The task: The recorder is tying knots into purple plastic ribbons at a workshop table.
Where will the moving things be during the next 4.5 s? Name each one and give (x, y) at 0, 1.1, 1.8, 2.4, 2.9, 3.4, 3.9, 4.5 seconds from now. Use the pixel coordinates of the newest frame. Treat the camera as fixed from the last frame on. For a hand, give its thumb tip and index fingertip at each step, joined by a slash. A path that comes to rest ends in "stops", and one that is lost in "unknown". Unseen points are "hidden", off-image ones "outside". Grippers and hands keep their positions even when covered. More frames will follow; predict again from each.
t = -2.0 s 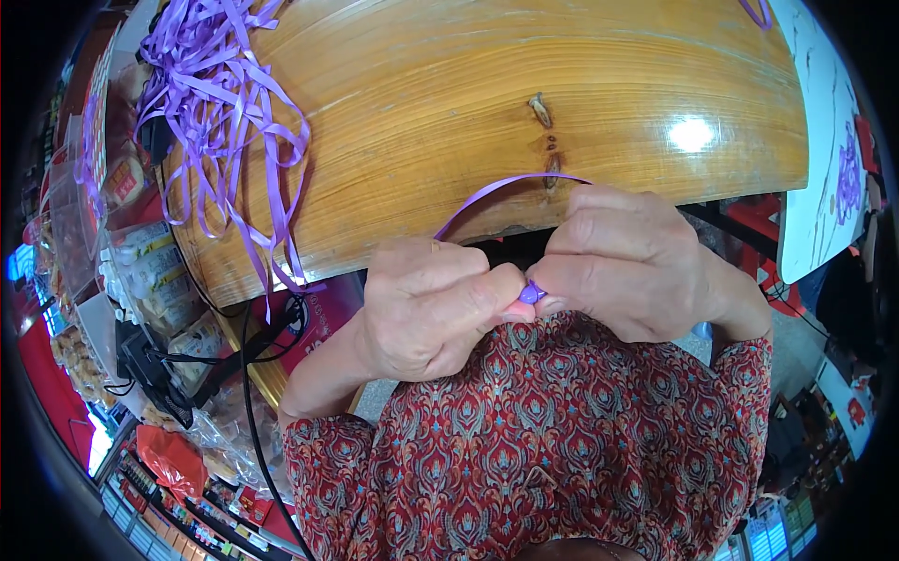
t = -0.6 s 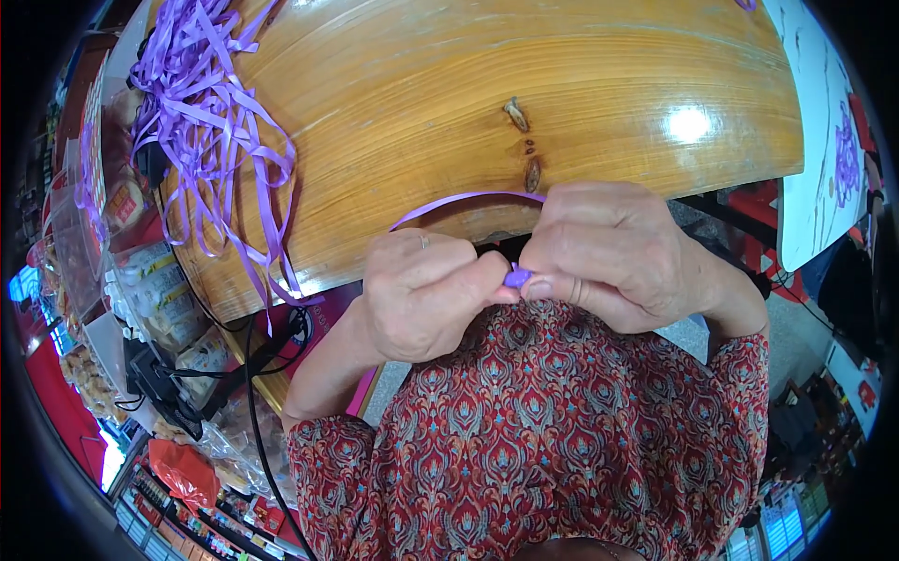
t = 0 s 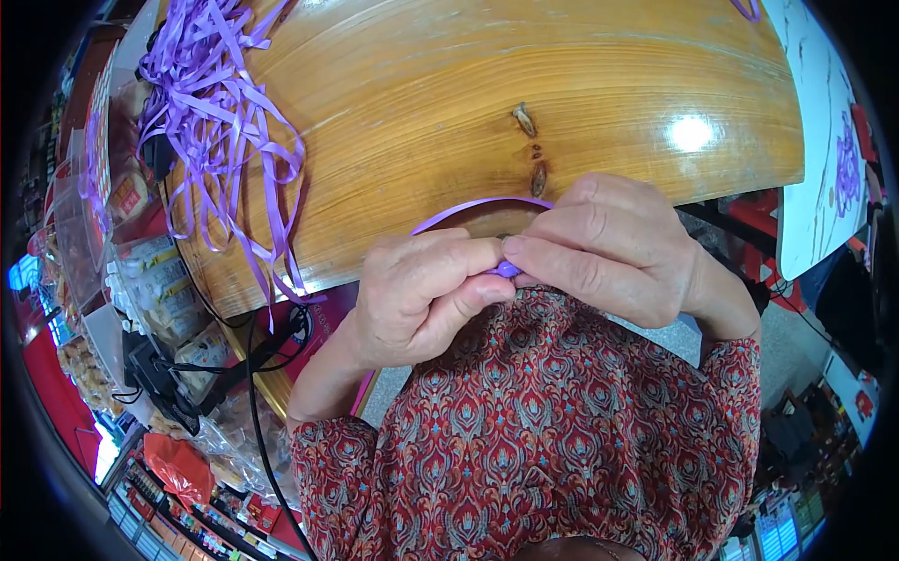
purple ribbon loop: (507, 268) (518, 265) (523, 277) (533, 226) (544, 299) (790, 152) outside outside
left hand: (512, 291)/(509, 263) (517, 280)/(507, 257) (512, 283)/(511, 263) (493, 247)/(499, 238) (606, 303)/(605, 180) (588, 267)/(577, 163) (399, 207)/(384, 178) (284, 148)/(283, 122)
right hand: (546, 280)/(518, 245) (531, 287)/(523, 232) (543, 289)/(538, 305) (601, 223)/(575, 255) (678, 383)/(656, 356) unknown

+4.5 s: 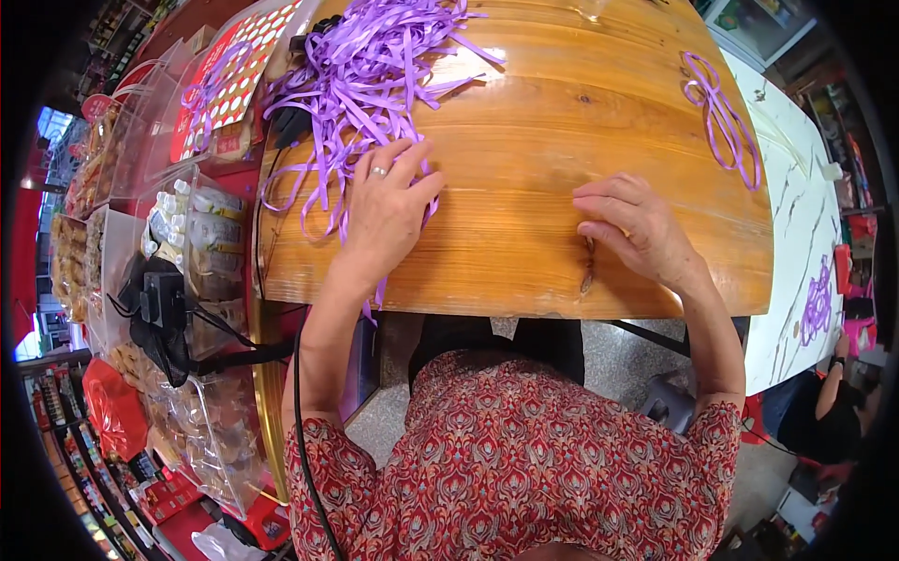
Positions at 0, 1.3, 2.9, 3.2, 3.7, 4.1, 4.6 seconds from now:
purple ribbon strip: hidden (516, 110) (580, 193) (590, 190) (580, 229) (597, 234) (617, 233)
left hand: (423, 190)/(433, 172) (383, 73)/(399, 61) (642, 254)/(641, 251) (626, 244)/(622, 242) (617, 241)/(615, 237) (619, 239)/(619, 225) (622, 243)/(624, 226)
right hand: (591, 225)/(587, 204) (660, 158)/(639, 157) (679, 255)/(688, 230) (658, 274)/(672, 243) (649, 288)/(645, 274) (637, 246)/(638, 225) (635, 256)/(641, 228)

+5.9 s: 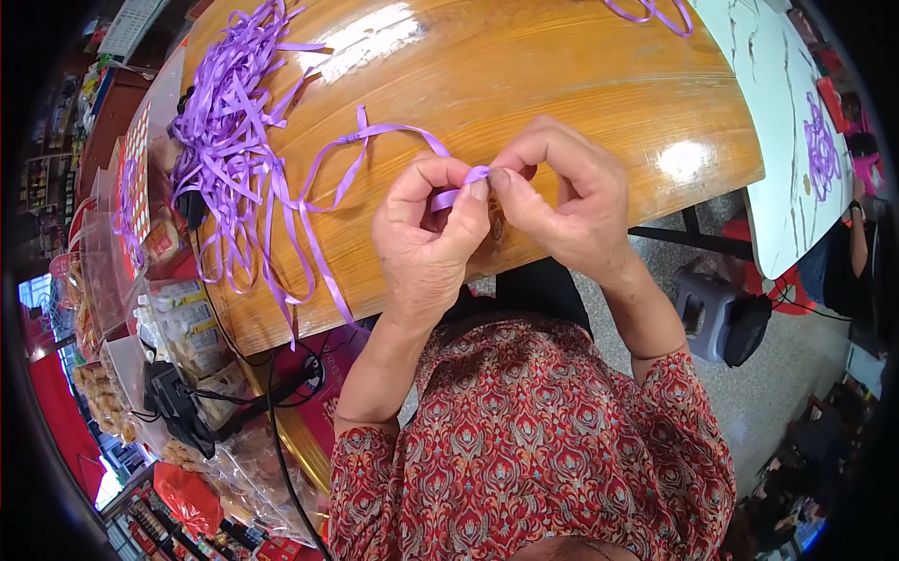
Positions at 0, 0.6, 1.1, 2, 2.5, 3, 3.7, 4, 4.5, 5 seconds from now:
purple ribbon strip: (452, 194) (454, 173) (458, 176) (453, 198) (451, 203) (437, 221) (424, 167) (463, 193) (468, 141) (454, 144)
left hand: (479, 183)/(470, 179) (452, 188)/(452, 174) (454, 196)/(457, 180) (489, 204)/(484, 191) (487, 204)/(484, 195) (476, 232)/(470, 227) (441, 164)/(443, 143) (343, 148)/(358, 134) (213, 162)/(221, 149) (529, 149)/(517, 112)
right hand: (500, 178)/(505, 173) (481, 184)/(481, 178) (486, 199)/(488, 178) (523, 184)/(525, 171) (529, 224)/(501, 178) (552, 227)/(532, 199) (421, 237)/(400, 181) (510, 207)/(505, 192) (681, 137)/(670, 127) (567, 146)/(549, 130)

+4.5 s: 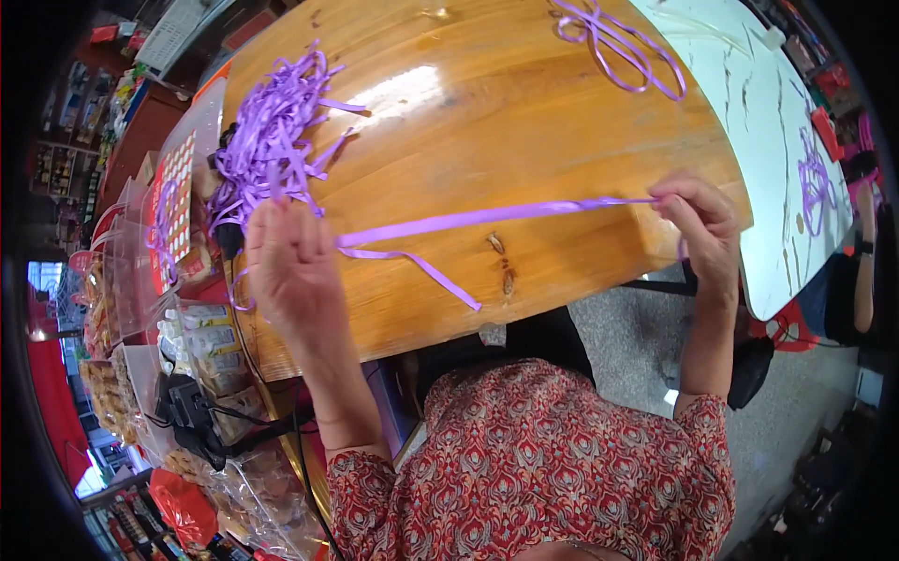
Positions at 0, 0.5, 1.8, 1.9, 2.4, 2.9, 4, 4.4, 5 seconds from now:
purple ribbon strip: (485, 216) (473, 215) (535, 231) (541, 234) (465, 246) (466, 243) (492, 241) (500, 257) (484, 257)
left hand: (270, 211)/(277, 200) (534, 221)/(524, 189) (523, 226)/(524, 228) (529, 236)/(528, 235) (539, 240)/(540, 228) (509, 239)/(503, 226) (501, 246)/(502, 239) (509, 252)/(511, 251) (502, 253)/(500, 248)
right hand: (665, 201)/(655, 193) (565, 218)/(550, 205) (569, 241)/(560, 214) (575, 243)/(563, 219) (561, 275)/(550, 257) (537, 250)/(523, 223) (529, 251)/(514, 226) (544, 259)/(520, 228) (521, 247)/(528, 241)

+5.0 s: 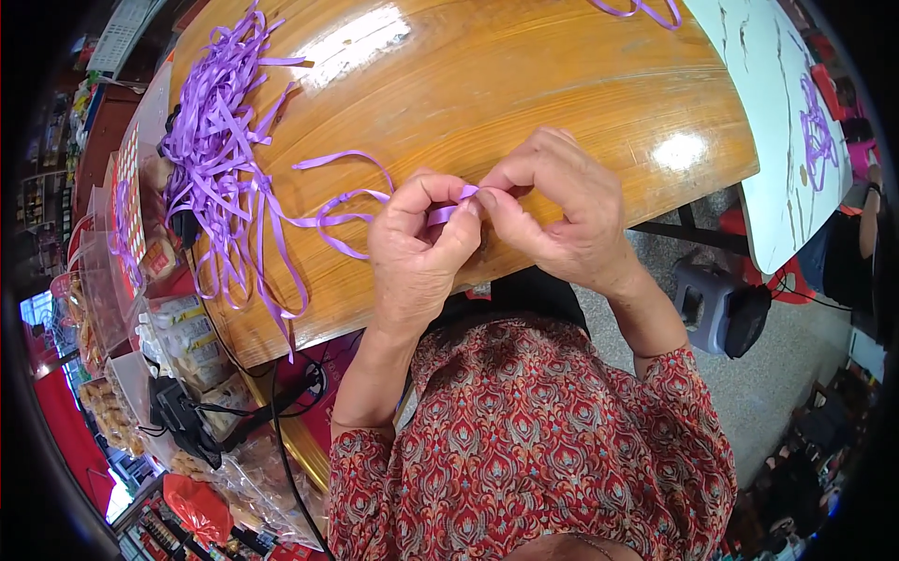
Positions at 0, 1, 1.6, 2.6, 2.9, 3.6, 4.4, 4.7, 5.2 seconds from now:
purple ribbon strip: (449, 209) (445, 195) (458, 190) (465, 190) (444, 213) (426, 220) (437, 240) (439, 219) (451, 170)
left hand: (472, 203)/(470, 197) (450, 210)/(441, 199) (455, 201)/(460, 196) (472, 204)/(466, 191) (481, 207)/(473, 197) (462, 211)/(455, 204) (478, 236)/(471, 230) (411, 239)/(408, 231) (332, 231)/(327, 226)
right hand: (495, 194)/(502, 187) (478, 201)/(473, 188) (483, 199)/(483, 180) (491, 191)/(500, 186) (504, 181)/(510, 175) (528, 167)/(534, 140) (557, 216)/(549, 186) (678, 136)/(661, 129) (672, 108)/(655, 98)

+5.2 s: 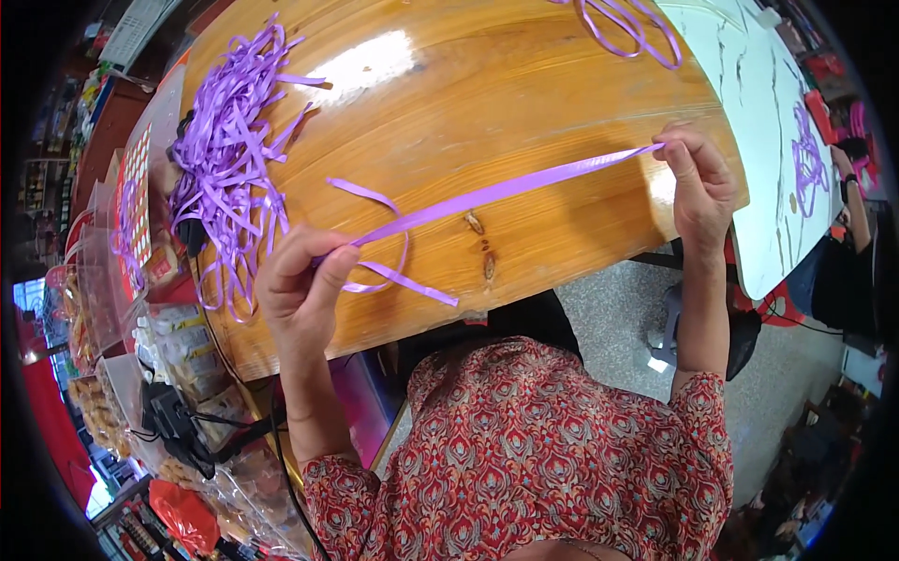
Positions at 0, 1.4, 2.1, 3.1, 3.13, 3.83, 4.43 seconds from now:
purple ribbon strip: (471, 201) (462, 183) (462, 207) (441, 227) (439, 226) (422, 217) (445, 195)
left hand: (353, 250)/(348, 245) (241, 262)/(242, 259) (311, 184)/(334, 181) (422, 231)/(422, 218) (424, 232)/(423, 217) (326, 248)/(323, 241) (234, 284)/(236, 275)
right hand: (674, 149)/(659, 139) (799, 121)/(787, 104) (627, 106)/(612, 94) (459, 227)/(451, 210) (458, 227)/(450, 210) (553, 199)/(550, 187) (720, 147)/(714, 133)

